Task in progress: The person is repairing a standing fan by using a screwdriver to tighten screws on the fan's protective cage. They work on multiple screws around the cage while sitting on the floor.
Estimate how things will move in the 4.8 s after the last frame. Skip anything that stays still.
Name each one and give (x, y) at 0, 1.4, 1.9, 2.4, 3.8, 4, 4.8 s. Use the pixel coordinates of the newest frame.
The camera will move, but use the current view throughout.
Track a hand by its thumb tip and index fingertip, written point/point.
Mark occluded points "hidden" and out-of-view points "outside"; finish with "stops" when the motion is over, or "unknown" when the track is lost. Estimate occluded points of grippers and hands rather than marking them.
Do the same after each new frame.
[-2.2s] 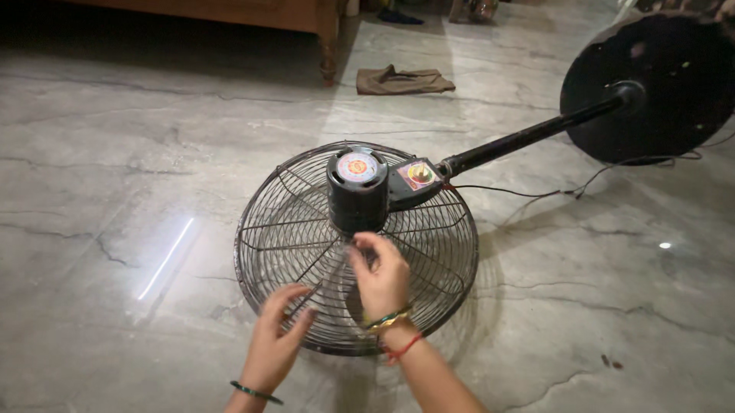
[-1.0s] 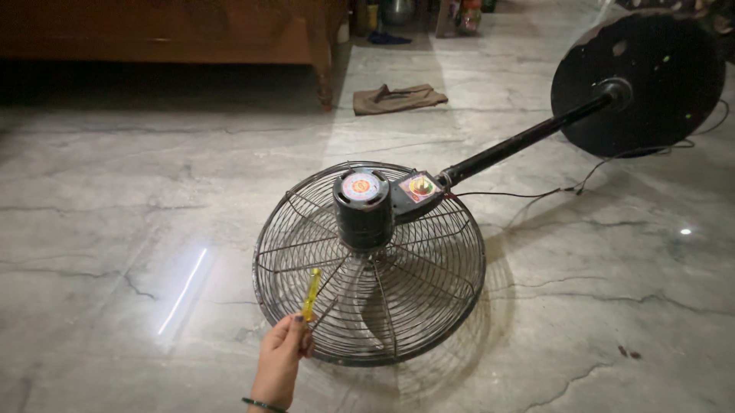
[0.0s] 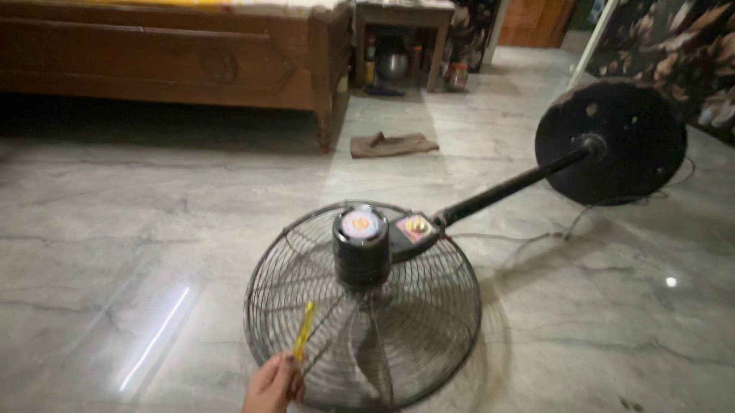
black pedestal fan with wire cage: (363, 273) (363, 273) (363, 273) (363, 273) (362, 251) stops
yellow screwdriver: (303, 337) (318, 312) (295, 307) (317, 300) (330, 296) (330, 299) (475, 285)
left hand: (285, 362)/(301, 362) (309, 345)/(317, 335) (263, 356)/(257, 348) (273, 357)/(269, 346) (280, 364)/(283, 362) (285, 362)/(287, 361) (282, 368)/(283, 367)
right hand: (468, 196)/(480, 176) (320, 340)/(302, 323) (305, 305)/(301, 298) (317, 311)/(322, 300) (323, 299)/(326, 287) (337, 292)/(331, 292) (455, 285)/(487, 297)

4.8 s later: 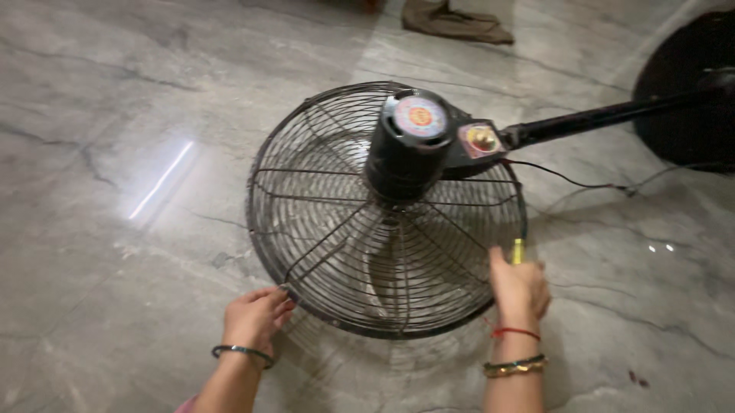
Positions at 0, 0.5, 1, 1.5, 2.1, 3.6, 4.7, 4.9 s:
black pedestal fan with wire cage: (399, 184) (377, 179) (378, 184) (385, 181) (381, 172) (348, 151) stops
yellow screwdriver: (518, 255) (531, 263) (533, 283) (540, 283) (522, 266) (457, 261) (416, 266) (405, 271)
left hand: (279, 292)/(280, 290) (260, 289)/(263, 294) (266, 293)/(268, 296) (271, 287)/(273, 285) (305, 296)/(318, 297) (304, 277)/(303, 284) (299, 295)/(354, 303) (300, 292)/(354, 298)
right hand: (495, 249)/(527, 271) (509, 258)/(509, 264) (503, 273)/(506, 261) (509, 274)/(512, 262) (494, 270)/(497, 265) (433, 270)/(435, 272) (416, 254)/(406, 263) (402, 264)/(401, 267)

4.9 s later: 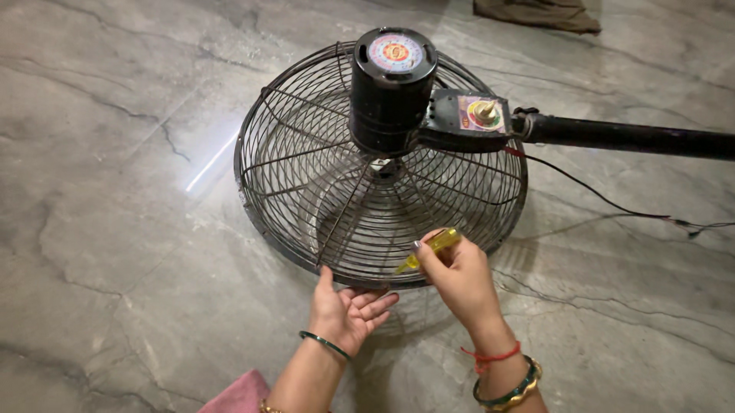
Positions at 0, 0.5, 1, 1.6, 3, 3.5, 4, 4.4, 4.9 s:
yellow screwdriver: (423, 254) (420, 253) (420, 272) (423, 280) (414, 261) (415, 262) (408, 261) stops
left hand: (324, 264)/(376, 280) (325, 265)/(377, 282) (324, 265)/(376, 279) (325, 266)/(376, 280) (328, 269)/(372, 279) (328, 269)/(372, 279) (394, 276)/(384, 247) (389, 280)/(397, 248) (390, 272)/(393, 267)
right hand: (420, 245)/(420, 249) (412, 252)/(418, 254) (411, 282)/(410, 273) (416, 292)/(411, 279) (412, 269)/(412, 248) (414, 270)/(415, 254) (405, 269)/(404, 250) (404, 270)/(399, 240) (383, 254)/(399, 248)

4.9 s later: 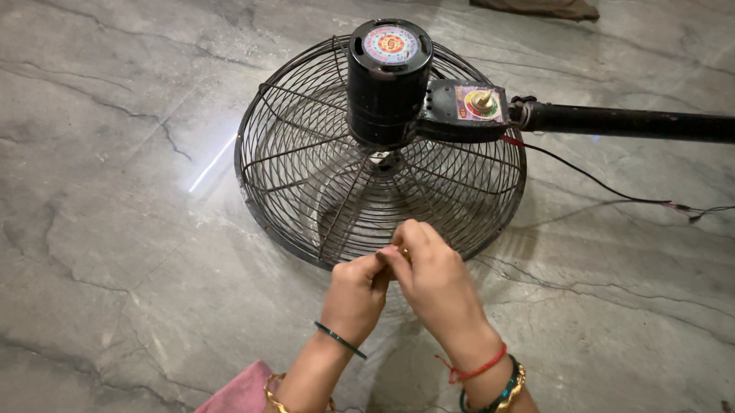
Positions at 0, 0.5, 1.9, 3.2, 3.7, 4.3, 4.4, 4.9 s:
yellow screwdriver: (404, 252) (411, 254) (414, 262) (403, 239) stops
left hand: (391, 266)/(395, 260) (341, 283)/(356, 283) (362, 275)/(384, 274) (394, 258)/(392, 243) stops
right hand: (384, 247)/(400, 241) (397, 252)/(417, 237) (409, 269)/(420, 253) (404, 254)/(411, 248) (401, 248)/(411, 250) (401, 257)/(397, 220) (402, 258)/(396, 218) (397, 254)/(395, 244)

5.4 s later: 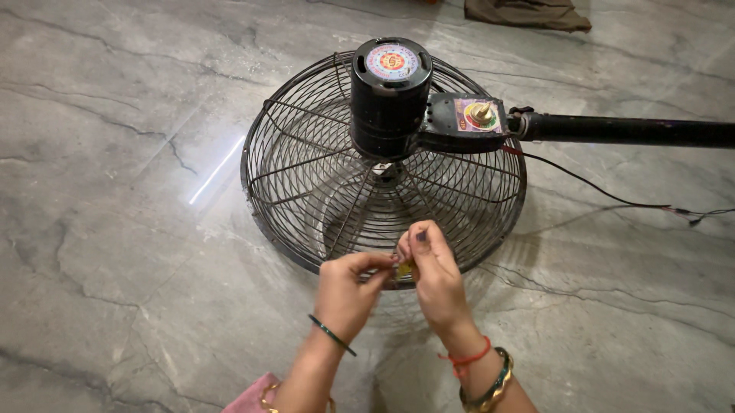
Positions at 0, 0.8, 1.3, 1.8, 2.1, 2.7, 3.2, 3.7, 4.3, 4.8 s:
yellow screwdriver: (403, 268) (404, 275) (406, 274) (408, 272) (412, 273) (414, 277) (415, 275) (411, 275) (407, 275) (426, 276)
left hand: (390, 268)/(391, 255) (391, 301)/(402, 291) (396, 276)/(400, 240) (399, 272)/(409, 258) (406, 273)/(407, 264) (405, 281)/(413, 269) (412, 277)/(410, 264) (406, 271)/(409, 258) (410, 279)/(406, 263) (382, 289)/(380, 283)
right hand: (421, 231)/(410, 246) (425, 223)/(428, 262) (403, 243)/(416, 277) (415, 225)/(412, 260) (419, 226)/(423, 266) (425, 235)/(431, 276) (426, 226)/(429, 270) (421, 230)/(420, 265) (419, 232)/(413, 263) (478, 223)/(461, 261)

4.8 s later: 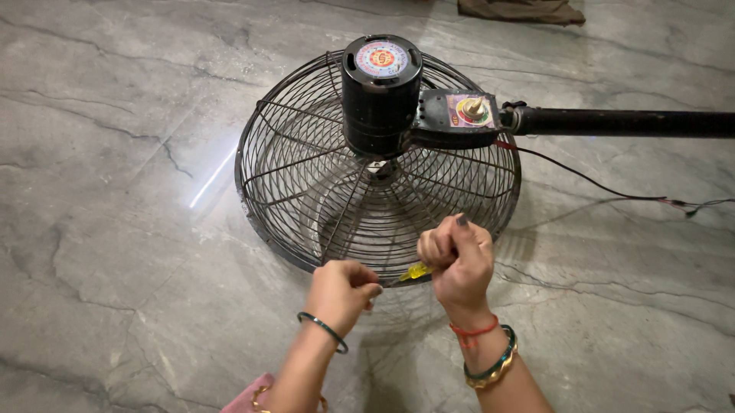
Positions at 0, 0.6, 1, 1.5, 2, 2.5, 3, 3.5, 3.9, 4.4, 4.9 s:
yellow screwdriver: (417, 271) (414, 272) (411, 273) (405, 276) (401, 275) (397, 275) hidden hidden hidden (390, 269) hidden
left hand: (376, 286)/(374, 281) (373, 282)/(372, 277) (374, 277)/(372, 274) (389, 282)/(391, 268) (394, 277)/(399, 270) (396, 281)/(405, 278) (397, 275)/(398, 264) (389, 268)/(395, 251) (392, 277)/(399, 263) (395, 273)/(394, 261) (397, 273)/(394, 266)
right hand: (467, 217)/(452, 255) (448, 223)/(440, 259) (443, 227)/(435, 263) (419, 239)/(419, 273) (402, 230)/(400, 261) (411, 231)/(409, 271) (405, 228)/(406, 267) (398, 229)/(391, 246) (400, 239)/(403, 271) (395, 232)/(402, 267) (402, 233)/(405, 266)

